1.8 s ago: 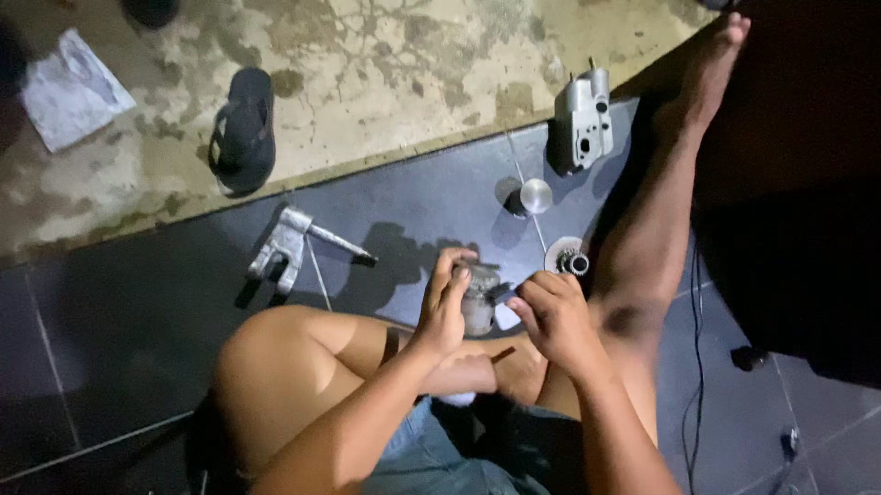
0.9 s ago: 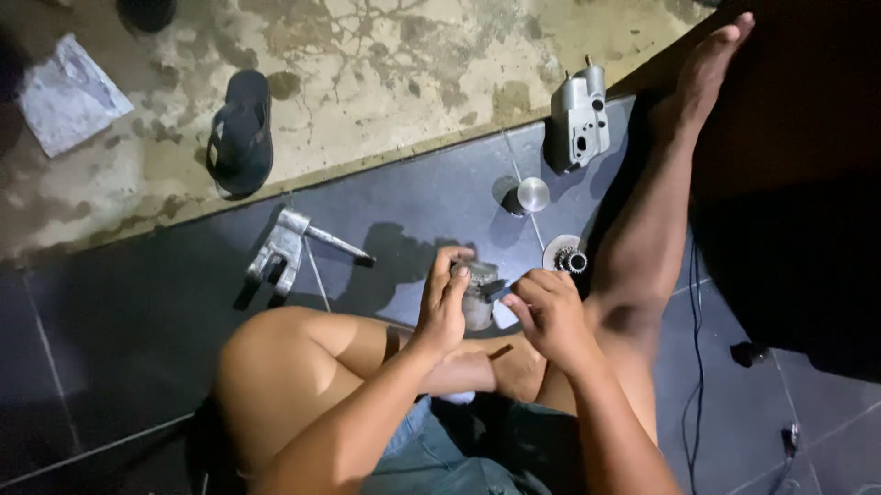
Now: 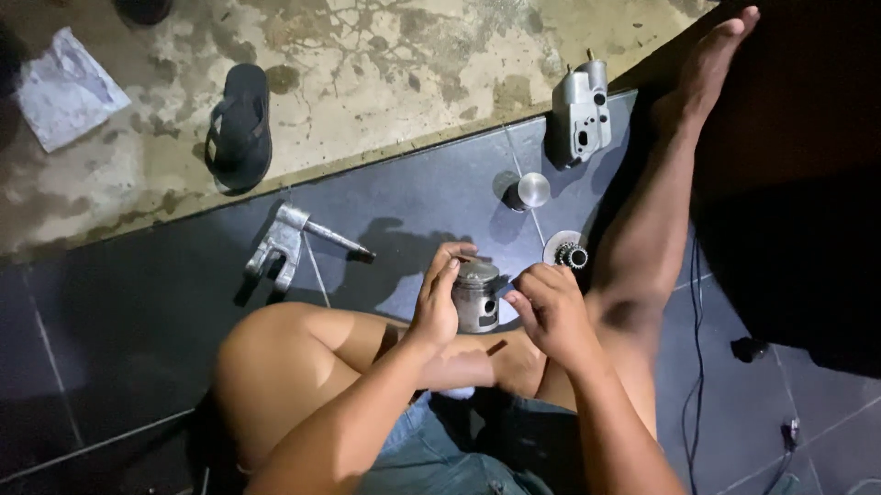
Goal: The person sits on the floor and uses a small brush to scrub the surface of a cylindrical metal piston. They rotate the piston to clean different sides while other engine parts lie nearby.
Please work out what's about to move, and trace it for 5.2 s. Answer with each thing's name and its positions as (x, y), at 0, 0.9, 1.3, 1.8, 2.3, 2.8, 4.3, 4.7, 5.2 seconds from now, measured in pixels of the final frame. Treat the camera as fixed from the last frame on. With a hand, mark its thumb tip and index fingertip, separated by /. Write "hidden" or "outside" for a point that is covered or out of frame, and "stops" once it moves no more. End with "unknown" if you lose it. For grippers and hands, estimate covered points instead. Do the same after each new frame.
cylindrical metal piston: (476, 297) (476, 299) (471, 302) (475, 302) (474, 308) (475, 311) (475, 315) (470, 299) (478, 298)
small blue brush: (508, 287) (497, 299) (509, 284) (494, 307) (511, 292) (512, 293) (520, 290) (513, 283) (523, 278)
left hand: (452, 261)/(474, 254) (470, 270)/(478, 251) (466, 273)/(469, 252) (472, 280)/(478, 256) (478, 278)/(485, 276) (473, 277)/(484, 276) (477, 274)/(487, 280) (454, 259)/(475, 256) (468, 276)/(476, 247)
right hand: (505, 295)/(524, 298) (497, 308)/(512, 305) (513, 293)/(526, 293) (498, 310)/(515, 309) (517, 297)/(537, 306) (519, 299)/(536, 304) (514, 294)/(529, 291) (512, 286)/(521, 284) (517, 284)/(513, 282)

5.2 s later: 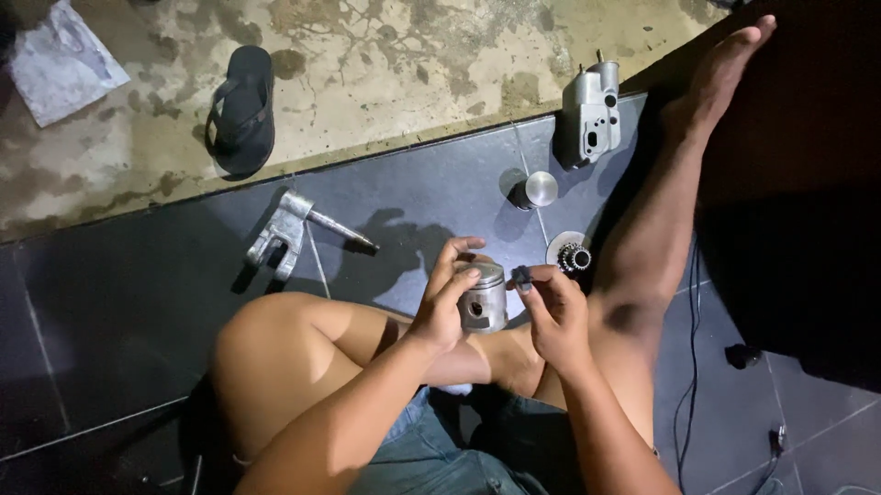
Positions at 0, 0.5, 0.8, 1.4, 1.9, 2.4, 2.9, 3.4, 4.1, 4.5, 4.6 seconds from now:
small blue brush: (527, 278) (517, 288) (517, 287) (515, 288) (500, 287) (506, 283) (493, 292) (521, 275) (514, 278) (516, 281) (499, 287)
right hand: (522, 284)/(518, 282) (511, 292)/(519, 294) (513, 292)/(520, 293) (514, 294)/(521, 293) (503, 295)/(511, 294) (508, 291)/(517, 288) (499, 300)/(507, 298) (518, 280)/(522, 278) (508, 281)/(510, 286) (511, 287)/(518, 287) (502, 291)/(510, 293)

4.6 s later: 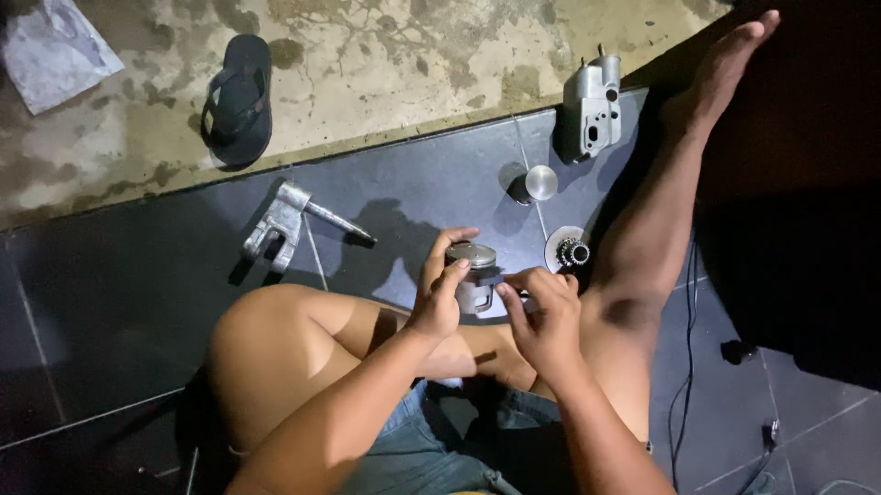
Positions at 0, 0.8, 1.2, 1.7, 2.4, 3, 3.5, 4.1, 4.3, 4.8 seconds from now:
cylindrical metal piston: (474, 278) (476, 283) (475, 285) (478, 299) (478, 287) (474, 289) (475, 290) (482, 304) (480, 306) (481, 312)
small blue brush: (498, 282) (515, 271) (496, 288) (538, 262) (518, 274) (507, 280) (521, 276) (534, 298) stops
left hand: (462, 263)/(473, 234) (460, 261)/(473, 235) (456, 258)/(474, 235) (470, 262)/(496, 257) (473, 270)/(483, 243) (474, 265)/(478, 241) (472, 265)/(481, 241) (486, 274)/(504, 252) stops
right hand: (501, 287)/(510, 288) (517, 277)/(524, 274) (503, 293)/(517, 295) (540, 265)/(540, 265) (513, 283)/(520, 279) (508, 290)/(513, 290) (518, 281)/(521, 280) (532, 305)/(526, 291) (535, 304)/(538, 293) (527, 310)/(533, 297)

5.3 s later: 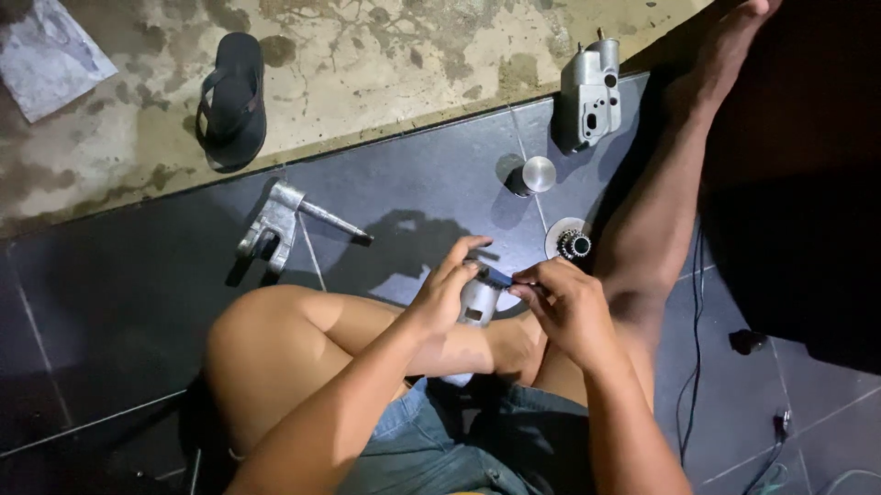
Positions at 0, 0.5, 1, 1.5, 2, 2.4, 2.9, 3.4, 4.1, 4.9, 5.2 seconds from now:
cylindrical metal piston: (479, 294) (479, 286) (478, 286) (483, 285) (483, 284) (481, 284) (474, 279) stops
small blue brush: (509, 282) (521, 274) (525, 278) (528, 276) (527, 281) (515, 277) (519, 272) (523, 271) (520, 276) (515, 287) (495, 297)
left hand: (469, 268)/(488, 241) (469, 259)/(493, 250) (465, 262)/(487, 240) (487, 273)/(488, 224) (475, 258)/(495, 229) (486, 259)/(497, 231) (477, 260)/(482, 230) (464, 253)/(488, 245) (463, 259)/(482, 230) (475, 258)/(480, 223) (461, 247)/(476, 225)
right hand: (514, 292)/(521, 280) (515, 283)/(527, 269) (519, 290)/(528, 274) (530, 287)/(538, 275) (522, 287)/(528, 273) (519, 287)/(526, 274) (515, 282)/(523, 267) (520, 281)/(528, 267) (515, 285)/(521, 273) (505, 296)/(514, 284) (491, 308)/(498, 296)

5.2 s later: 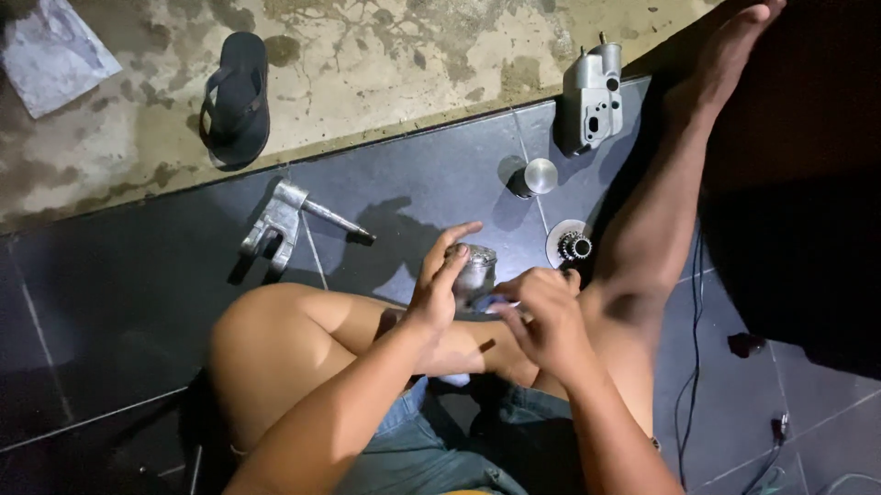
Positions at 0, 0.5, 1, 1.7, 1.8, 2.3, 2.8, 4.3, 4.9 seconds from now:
small blue brush: (497, 298) (488, 312) (513, 281) (514, 282) (516, 278) (506, 305) (524, 282) (516, 290) (521, 280)
left hand: (463, 248)/(478, 227) (471, 252)/(481, 233) (469, 247)/(486, 238) (471, 244)/(493, 239) (470, 244)/(493, 240) (471, 247)/(492, 244) (480, 254)/(504, 252) (473, 253)/(494, 251) (472, 253)/(493, 253)
right hand: (493, 309)/(500, 297) (492, 323)/(495, 310) (508, 290)/(515, 276) (513, 292)/(517, 277) (514, 290)/(518, 274) (508, 316)/(507, 300) (523, 293)/(525, 273) (516, 303)/(514, 290) (518, 291)/(520, 275)

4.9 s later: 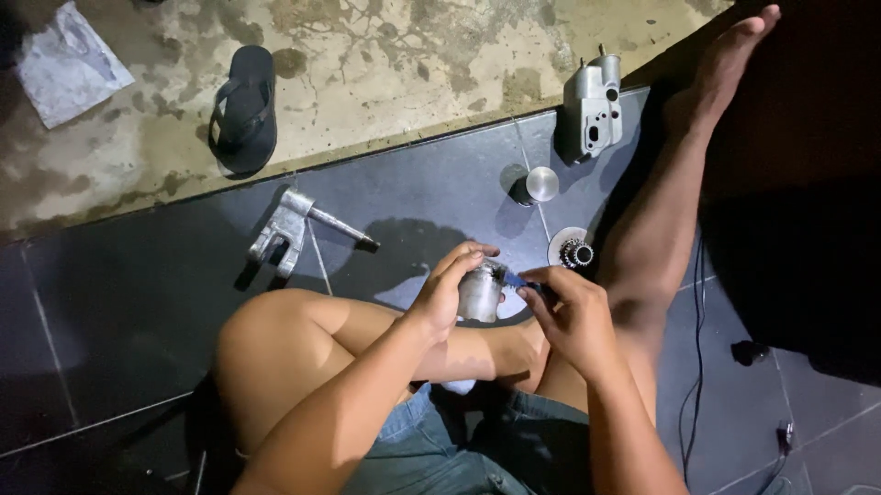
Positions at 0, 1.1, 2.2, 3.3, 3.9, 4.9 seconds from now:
small blue brush: (523, 282) (523, 281) (524, 288) (523, 289) (520, 290) (514, 306)
right hand: (520, 293)/(523, 277) (525, 292)/(528, 278) (524, 302)/(525, 284) (525, 303)/(528, 289) (527, 303)/(526, 286) (526, 314)/(520, 302)

